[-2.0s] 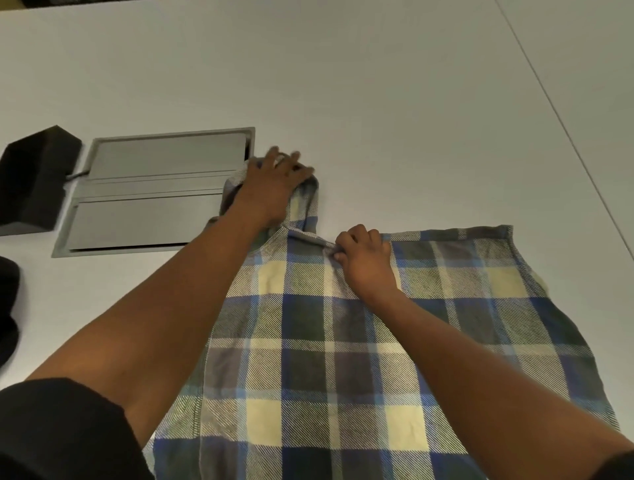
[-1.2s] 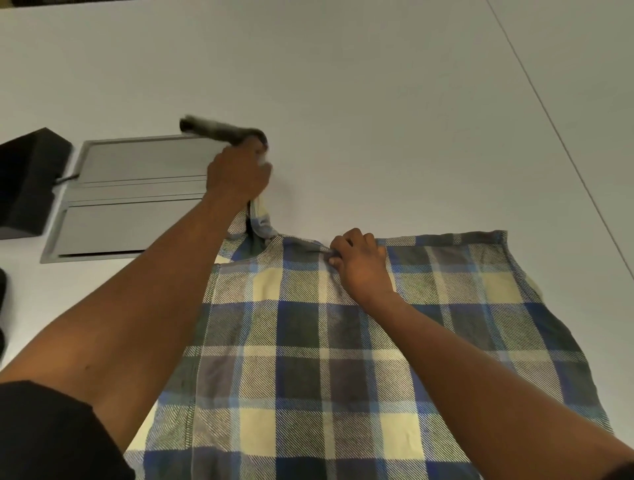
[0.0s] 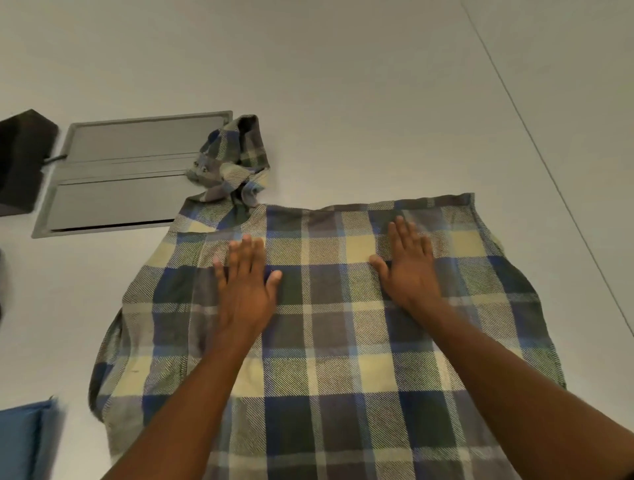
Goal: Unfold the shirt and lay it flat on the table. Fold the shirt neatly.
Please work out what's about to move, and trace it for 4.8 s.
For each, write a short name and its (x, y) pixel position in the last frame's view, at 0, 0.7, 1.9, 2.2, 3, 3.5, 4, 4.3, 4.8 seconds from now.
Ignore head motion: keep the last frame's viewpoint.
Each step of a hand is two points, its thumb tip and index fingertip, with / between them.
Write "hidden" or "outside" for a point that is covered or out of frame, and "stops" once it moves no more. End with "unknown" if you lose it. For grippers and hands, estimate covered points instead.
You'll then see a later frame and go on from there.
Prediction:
plaid flannel shirt: (327, 341) (324, 338) (336, 348) (331, 364) (331, 385) (331, 384) (339, 393) (338, 402) (336, 395)
left hand: (282, 267)/(265, 238) (290, 220)/(267, 190) (305, 343)/(284, 304) (250, 382)/(227, 343) outside/(190, 463) outside outside outside outside
right hand: (367, 253)/(385, 223) (426, 217)/(447, 193) (367, 330)/(380, 295) (418, 352)/(442, 317) (434, 473)/(454, 423) outside/(486, 453) outside/(489, 455) outside/(486, 454) outside

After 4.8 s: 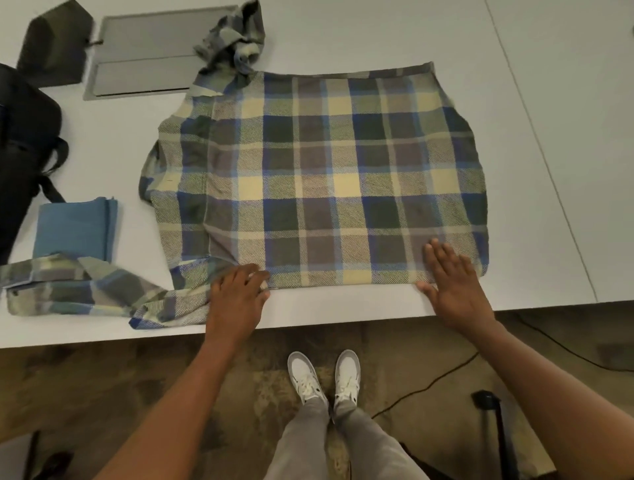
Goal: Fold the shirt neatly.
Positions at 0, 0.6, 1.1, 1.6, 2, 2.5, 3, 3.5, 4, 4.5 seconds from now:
plaid flannel shirt: (312, 178) (315, 178) (319, 171) (319, 158) (315, 142) (314, 135) stops
left hand: (263, 297)/(263, 278) (249, 292)/(258, 276) (236, 257)/(233, 253) (232, 202)/(229, 204) (238, 159)/(233, 159) (236, 158)/(238, 137) (312, 193)/(303, 163) (280, 178)/(278, 160) (285, 180)/(277, 161) (266, 184)/(260, 162)
right hand: (423, 279)/(433, 247) (477, 273)/(478, 259) (479, 243)/(474, 237) (478, 196)/(477, 198) (469, 161)/(466, 165) (455, 147)/(459, 136) (394, 176)/(406, 152) (441, 157)/(451, 156) (445, 146)/(454, 139) (372, 175)/(386, 151)

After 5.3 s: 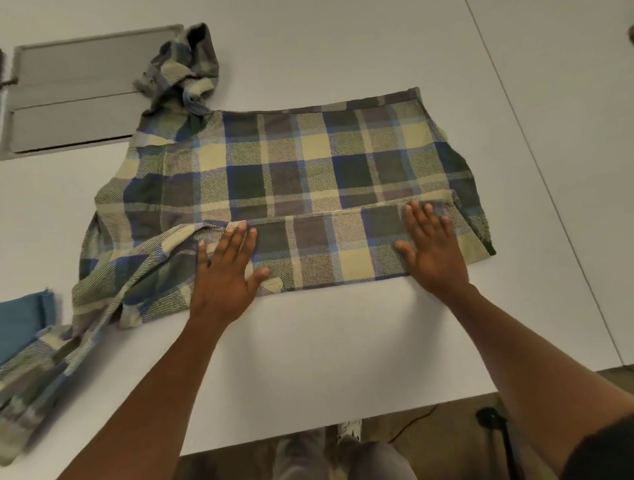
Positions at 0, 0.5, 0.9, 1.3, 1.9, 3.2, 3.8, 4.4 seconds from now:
plaid flannel shirt: (285, 203) (286, 203) (284, 209) (267, 218) (222, 231) (153, 281) (258, 211) (285, 201)
left hand: (262, 265)/(247, 230) (269, 281)/(247, 250) (222, 302)/(192, 277) (184, 345)/(146, 316) (24, 410)/outside outside (145, 284)/(114, 246) (196, 281)/(194, 268)
right hand: (399, 241)/(410, 209) (352, 260)/(362, 225) (362, 272)/(377, 241) (285, 297)/(296, 260) (158, 346)/(169, 310) outside (309, 165)/(321, 155) (478, 186)/(478, 173)

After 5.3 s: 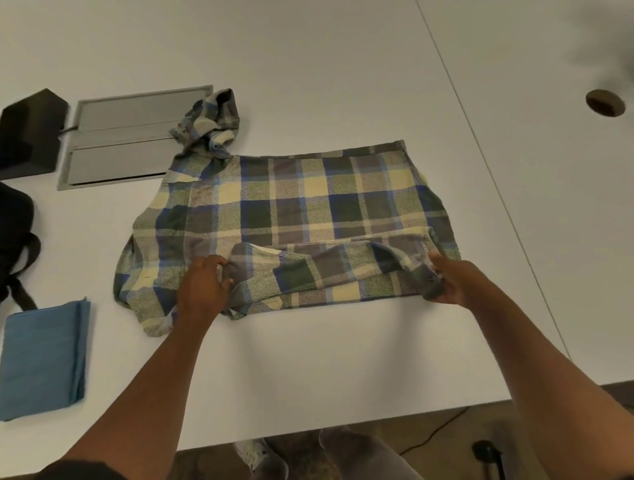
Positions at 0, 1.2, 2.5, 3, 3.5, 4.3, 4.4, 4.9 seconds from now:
left hand: (230, 279)/(223, 266) (232, 260)/(226, 243) (241, 271)/(218, 249) (250, 291)/(236, 261) (250, 273)/(237, 248) (265, 279)/(255, 247) (267, 278)/(253, 246) (225, 274)/(205, 254)
right hand: (423, 260)/(427, 269) (329, 280)/(333, 284) (385, 251)/(403, 228) (311, 272)/(324, 243) (339, 266)/(358, 238) (396, 259)/(414, 233) (400, 256)/(420, 230) (342, 263)/(357, 236)

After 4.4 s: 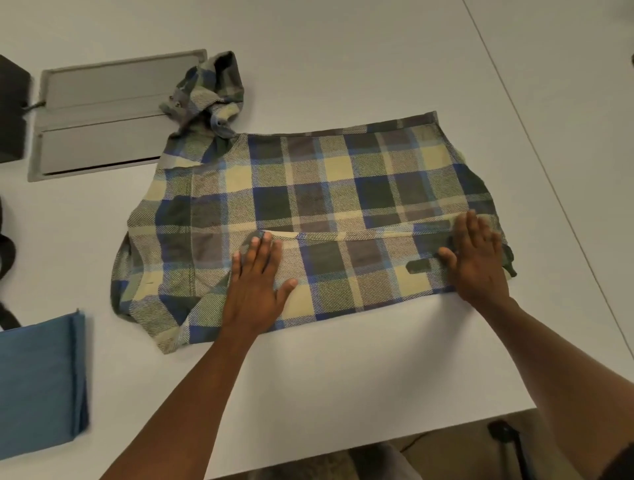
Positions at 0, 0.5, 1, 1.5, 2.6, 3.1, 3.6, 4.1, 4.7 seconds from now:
plaid flannel shirt: (307, 228) (313, 224) (313, 225) (306, 224) (315, 223) (317, 216) (320, 215) (321, 212) (321, 238)
left hand: (292, 278)/(272, 241) (244, 276)/(216, 253) (258, 269)/(229, 243) (258, 245)/(247, 216) (247, 147)/(247, 130) (239, 133)/(239, 134) (242, 130)/(242, 133) (242, 131)/(239, 127) (242, 234)/(247, 218)
right hand: (443, 246)/(463, 216) (379, 257)/(392, 225) (360, 256)/(373, 223) (387, 227)/(396, 204) (432, 122)/(438, 122) (435, 114)/(434, 111) (430, 104)/(433, 113) (443, 100)/(437, 104) (468, 180)/(474, 166)

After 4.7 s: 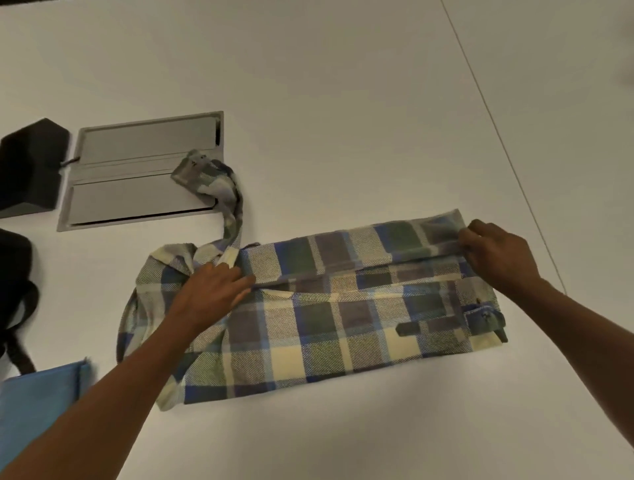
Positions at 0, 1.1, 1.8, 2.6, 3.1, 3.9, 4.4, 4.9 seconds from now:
left hand: (239, 297)/(245, 282) (313, 273)/(309, 247) (289, 279)/(260, 250) (281, 279)/(249, 254) (274, 277)/(258, 255) (377, 284)/(368, 256) stops
right hand: (461, 256)/(466, 244) (353, 262)/(357, 234) (415, 239)/(444, 218) (381, 257)/(396, 231) (383, 256)/(394, 231) (384, 258)/(394, 233) (425, 255)/(443, 235) (465, 251)/(470, 254)

